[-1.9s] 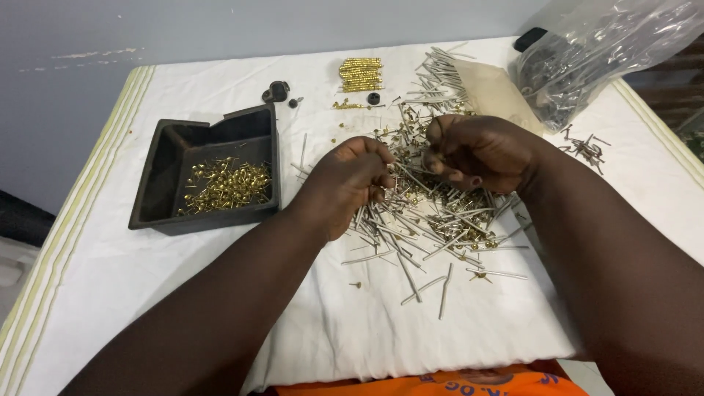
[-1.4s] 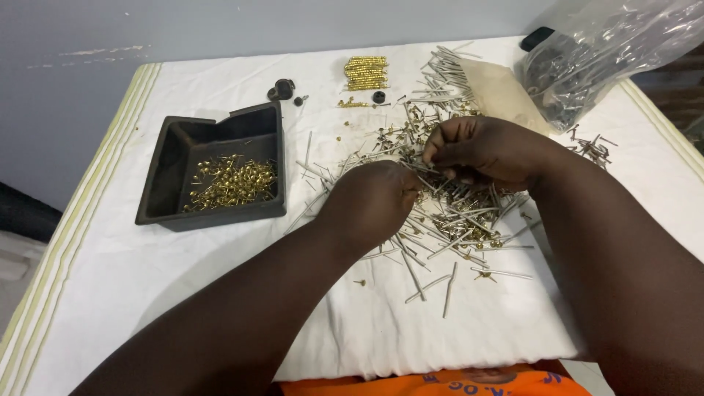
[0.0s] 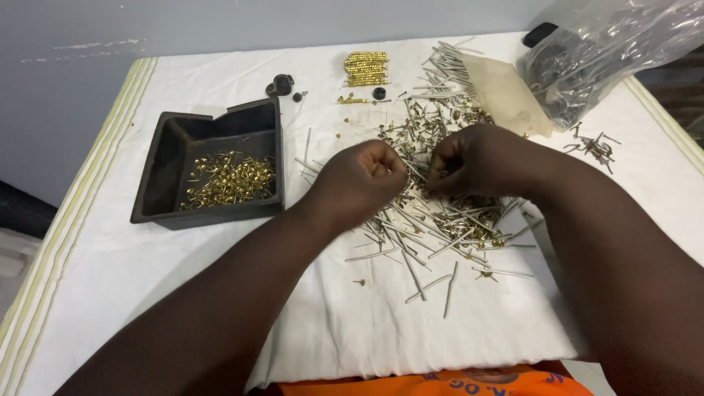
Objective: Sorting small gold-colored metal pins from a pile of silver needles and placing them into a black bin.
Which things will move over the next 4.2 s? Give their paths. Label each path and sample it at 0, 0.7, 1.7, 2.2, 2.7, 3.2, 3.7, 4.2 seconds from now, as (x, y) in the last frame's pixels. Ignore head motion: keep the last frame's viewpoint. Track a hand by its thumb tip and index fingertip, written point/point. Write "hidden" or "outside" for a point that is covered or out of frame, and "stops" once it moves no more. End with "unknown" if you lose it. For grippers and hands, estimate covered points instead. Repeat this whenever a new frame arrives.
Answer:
left hand: (404, 174)/(402, 178) (380, 146)/(382, 146) (428, 191)/(421, 199) (409, 180)/(413, 179) (401, 168)/(398, 173) (431, 205)/(427, 215) (424, 194)/(416, 203) (418, 177)/(420, 176)
right hand: (429, 202)/(436, 194) (440, 147)/(447, 148) (441, 198)/(446, 192) (447, 182)/(455, 181) (441, 175)/(444, 168) (476, 178)/(475, 178) (460, 190)/(460, 184) (458, 164)/(476, 167)

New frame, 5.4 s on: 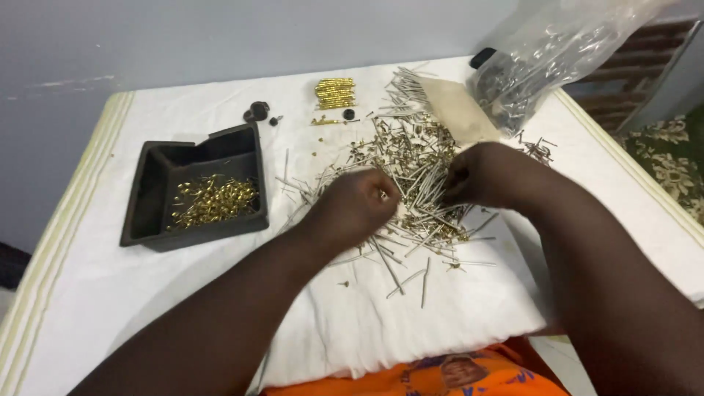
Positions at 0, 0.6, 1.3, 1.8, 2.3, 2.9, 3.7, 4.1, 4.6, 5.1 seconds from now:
handful of small gold pins: (383, 196) (381, 195) (380, 194) (414, 215) (451, 238) (398, 193) (416, 212) (382, 194) hidden hidden
left hand: (400, 201)/(397, 200) (425, 221)/(418, 227) (386, 170)/(391, 176) (441, 235)/(435, 221) (463, 239)/(456, 241) (416, 196)/(413, 198) (428, 214)/(429, 215) (390, 166)/(389, 173) (445, 236)/(443, 239) (418, 190)/(422, 191)
right hand: (431, 203)/(444, 191) (466, 168)/(477, 173) (444, 198)/(453, 194) (481, 232)/(475, 228) (481, 179)/(495, 179) (464, 205)/(474, 202) (452, 201)/(463, 202) (466, 213)/(480, 212) (471, 182)/(480, 184) (461, 215)/(473, 216)

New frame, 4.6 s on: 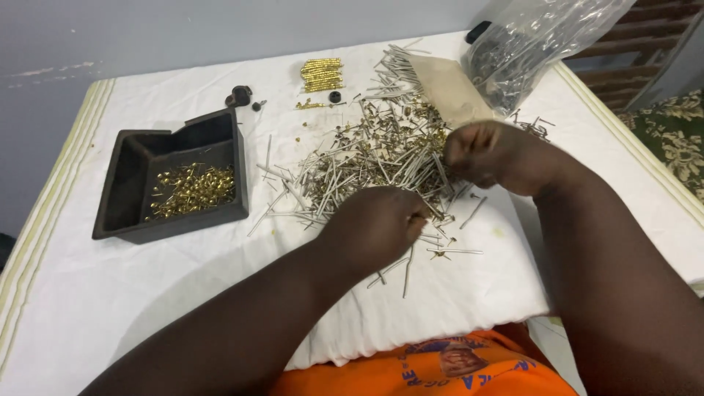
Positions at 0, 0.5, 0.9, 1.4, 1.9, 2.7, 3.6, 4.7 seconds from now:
left hand: (418, 221)/(418, 224) (389, 174)/(395, 175) (381, 172)/(382, 174) (371, 153)/(374, 162) (429, 227)/(425, 230) (405, 198)/(406, 198) (382, 164)/(389, 165) (377, 156)/(381, 158)
right hand: (446, 165)/(456, 167) (437, 199)/(449, 200) (433, 214)/(439, 214) (440, 173)/(460, 169) (459, 142)/(452, 140) (438, 219)/(453, 221) (428, 224)/(430, 218) (416, 235)/(431, 222)

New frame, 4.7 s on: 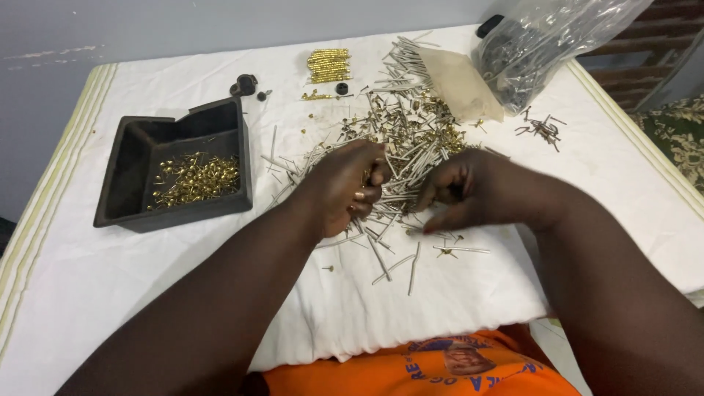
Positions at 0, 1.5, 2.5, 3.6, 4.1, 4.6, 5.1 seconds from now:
handful of small gold pins: hidden (517, 162) hidden (375, 120) hidden hidden hidden
silver needle: hidden hidden hidden hidden (169, 108) (271, 88) hidden
left hand: (385, 151)/(388, 153) (452, 230)/(455, 216) (454, 251)/(443, 259) (341, 117)/(345, 135) (138, 80)/(178, 102) (294, 83)/(290, 73) (380, 158)/(387, 152)
right hand: (422, 232)/(438, 220) (521, 148)/(522, 156) (478, 232)/(473, 232) (399, 85)/(382, 93) outside/(126, 49) (399, 123)/(404, 117) (435, 165)/(442, 157)

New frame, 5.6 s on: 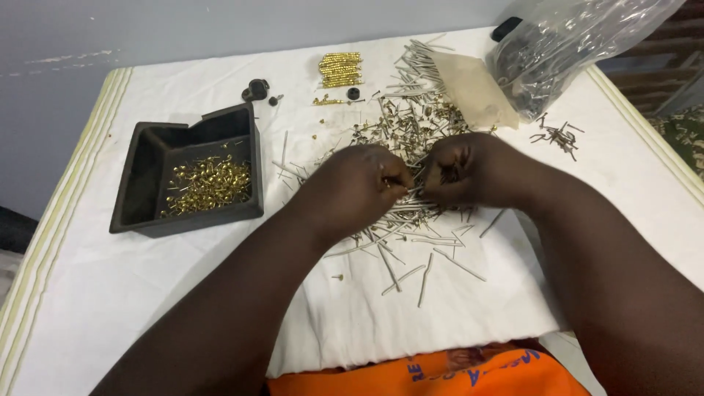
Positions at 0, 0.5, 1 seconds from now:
left hand: (403, 187)/(406, 187) (388, 189)/(388, 191) (431, 209)/(433, 210)
right hand: (421, 206)/(436, 197) (442, 212)/(450, 199) (445, 167)/(450, 165)

